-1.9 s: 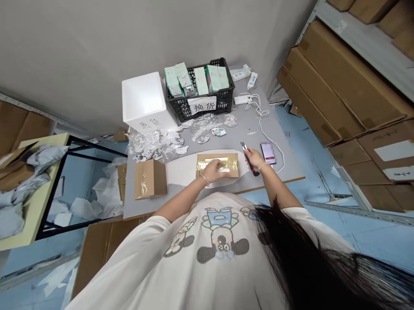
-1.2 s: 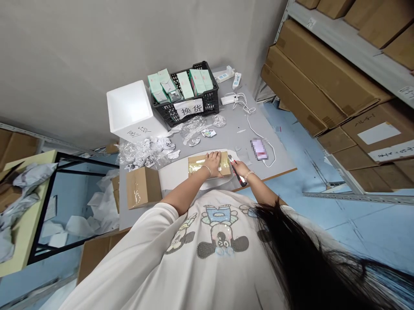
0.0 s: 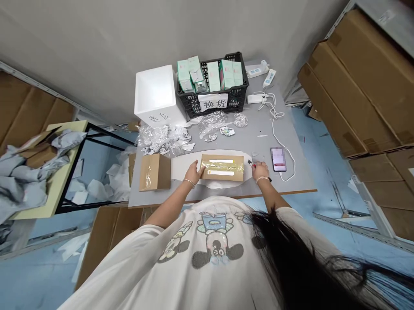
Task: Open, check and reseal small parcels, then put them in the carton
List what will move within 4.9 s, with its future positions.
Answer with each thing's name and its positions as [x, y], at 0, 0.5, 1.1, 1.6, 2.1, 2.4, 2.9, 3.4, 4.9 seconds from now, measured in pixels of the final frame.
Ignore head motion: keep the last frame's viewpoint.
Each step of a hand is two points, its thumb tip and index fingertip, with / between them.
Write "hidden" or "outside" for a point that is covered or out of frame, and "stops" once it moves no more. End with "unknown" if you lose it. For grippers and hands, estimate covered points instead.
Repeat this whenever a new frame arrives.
taped cardboard parcel with white labels: [222, 167] [219, 170] [219, 175] [218, 163] [219, 163] [218, 166] [219, 169] [218, 166] [214, 163]
left hand: [204, 167]/[198, 161] [207, 176]/[202, 172] [210, 167]/[209, 159] [206, 148]/[203, 150] [215, 163]/[215, 153] [202, 167]/[207, 167] [212, 187]/[210, 157] stops
right hand: [253, 168]/[256, 164] [227, 179]/[228, 168] [230, 188]/[230, 184] [235, 171]/[234, 167] [232, 161]/[239, 149] [243, 160]/[236, 152] [243, 178]/[236, 150] [226, 167]/[235, 157] [227, 176]/[218, 164]

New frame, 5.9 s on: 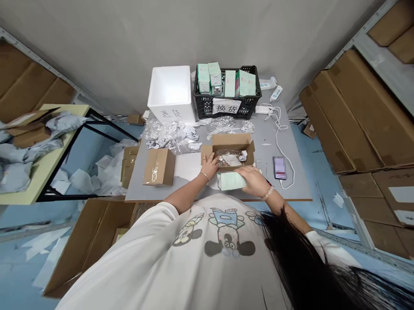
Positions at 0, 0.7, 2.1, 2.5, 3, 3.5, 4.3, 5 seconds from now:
green product box: [232, 180] [234, 183] [235, 180] [235, 171] [237, 179] [233, 182] [231, 178] [235, 177]
left hand: [218, 169]/[220, 168] [220, 181]/[227, 176] [237, 182]/[238, 168] [240, 176]/[228, 161] [238, 188]/[234, 168] [232, 190]/[232, 175] [232, 189]/[232, 178] [233, 189]/[236, 178]
right hand: [243, 186]/[234, 173] [243, 192]/[240, 176] [237, 193]/[238, 172] [228, 186]/[238, 177] [239, 173]/[235, 164] [232, 164]/[237, 164] [239, 180]/[235, 174] [236, 183]/[239, 173]

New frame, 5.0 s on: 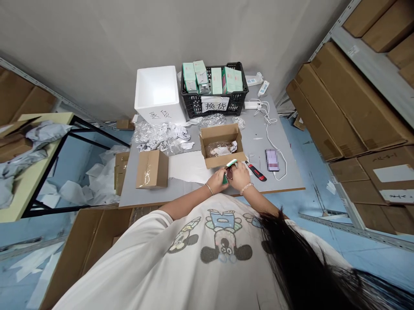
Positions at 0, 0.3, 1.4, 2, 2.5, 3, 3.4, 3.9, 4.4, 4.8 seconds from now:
green product box: [228, 172] [229, 174] [224, 176] [224, 181] [227, 180] [222, 179] [224, 177] [222, 181] [215, 182] [216, 183]
pink bottle with silver cap: hidden hidden [250, 163] [233, 168] [228, 167] [239, 170] [241, 169] [244, 171] [245, 172] [247, 172]
left hand: [227, 184]/[229, 173] [227, 186]/[230, 175] [224, 184]/[223, 172] [228, 185]/[228, 174] [230, 186]/[228, 172] [225, 184]/[224, 168] [227, 184]/[224, 174] [219, 174]/[225, 171] [223, 172]/[221, 174] [215, 180]/[223, 179]
right hand: [230, 178]/[232, 168] [230, 178]/[231, 170] [269, 156]/[262, 155] [249, 161]/[238, 162] [247, 161]/[241, 162] [256, 163]/[255, 163] [250, 170]/[257, 158] [252, 172]/[258, 160] [256, 173]/[262, 159] [259, 172]/[265, 160]

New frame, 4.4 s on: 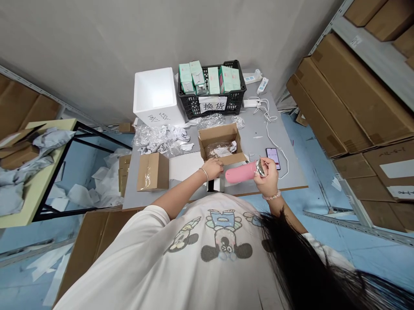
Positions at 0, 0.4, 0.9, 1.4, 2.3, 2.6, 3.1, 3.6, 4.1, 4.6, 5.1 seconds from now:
green product box: [215, 183] [216, 184] [219, 181] [220, 178] stops
pink bottle with silver cap: [244, 173] [246, 173] [243, 163] [237, 172] [230, 175] [226, 175] hidden hidden hidden hidden hidden
left hand: [222, 173]/[221, 174] [215, 181]/[222, 180] [218, 183]/[222, 180] [223, 164]/[221, 170] [226, 166]/[226, 171] [224, 167]/[224, 171] [219, 173]/[220, 172] [222, 179]/[223, 168] [222, 185]/[226, 176] stops
right hand: [254, 173]/[260, 159] [257, 172]/[263, 159] [253, 162]/[258, 150] [237, 186]/[244, 173] [227, 179]/[232, 170] [223, 179]/[228, 172] [224, 185]/[224, 170] [225, 181]/[221, 173] [228, 183]/[229, 171] [230, 181]/[230, 171] [225, 186]/[225, 171]

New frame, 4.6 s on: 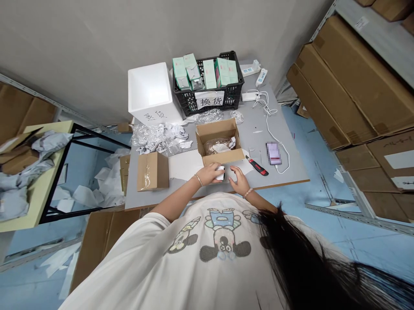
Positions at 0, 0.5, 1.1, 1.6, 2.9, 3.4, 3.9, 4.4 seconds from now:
taped cardboard parcel with white labels: [219, 141] [219, 141] [219, 141] [219, 141] [218, 144] [218, 163] [215, 164] [213, 157]
green product box: [221, 174] [220, 174] [222, 156] [219, 69] [204, 69] stops
left hand: [222, 182]/[225, 173] [223, 183]/[226, 174] [209, 139]/[211, 128] [185, 140]/[179, 133] unknown
right hand: [230, 178]/[229, 168] [225, 183]/[224, 168] [231, 170]/[231, 157] [214, 84]/[226, 79] [236, 142]/[235, 143] [242, 177]/[238, 166] [224, 142]/[224, 144] [231, 150]/[236, 142]

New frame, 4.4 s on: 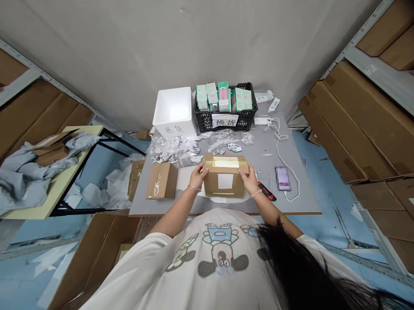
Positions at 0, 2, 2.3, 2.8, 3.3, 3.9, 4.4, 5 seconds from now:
taped cardboard parcel with white labels: [224, 177] [223, 176] [219, 170] [222, 186] [221, 189] [191, 173] [122, 173] [133, 186]
left hand: [208, 169]/[206, 162] [201, 178]/[202, 166] [197, 170]/[193, 160] [198, 191]/[201, 194] [202, 194]/[201, 192] [151, 200]/[158, 197] [81, 203]/[84, 202] [86, 200]/[90, 200]
right hand: [240, 171]/[246, 163] [239, 175]/[239, 173] [245, 180]/[238, 170] [240, 209]/[233, 199] unknown

